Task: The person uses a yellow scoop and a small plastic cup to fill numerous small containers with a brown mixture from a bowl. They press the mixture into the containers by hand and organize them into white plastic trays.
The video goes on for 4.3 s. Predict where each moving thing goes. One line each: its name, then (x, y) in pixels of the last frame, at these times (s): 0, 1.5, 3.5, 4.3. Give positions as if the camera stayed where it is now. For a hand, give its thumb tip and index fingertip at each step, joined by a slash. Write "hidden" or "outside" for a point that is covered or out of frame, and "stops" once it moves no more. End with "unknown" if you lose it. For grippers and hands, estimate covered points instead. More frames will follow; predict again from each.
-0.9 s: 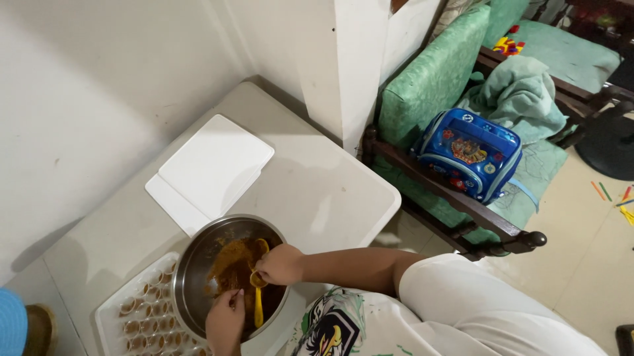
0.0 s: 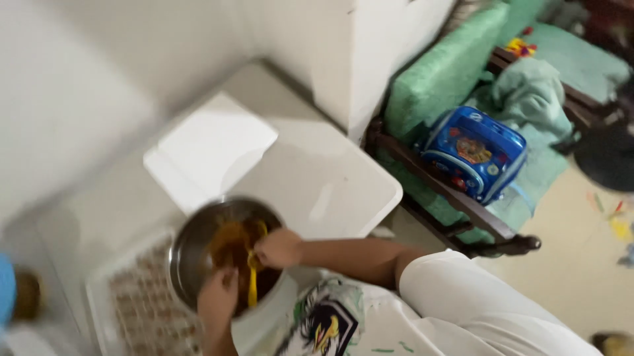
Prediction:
small plastic cup coated with brown mixture: (257, 260) (235, 265) (185, 289) (185, 289)
small clear container of brown mixture: (227, 278) (197, 321) (189, 344) (189, 344)
left hand: (237, 271)/(230, 271) (217, 323)/(206, 319) (244, 213)/(231, 212) (214, 209)/(208, 203)
right hand: (262, 261)/(263, 256) (248, 253)/(253, 247) (238, 217)/(228, 226) (208, 213)/(199, 215)

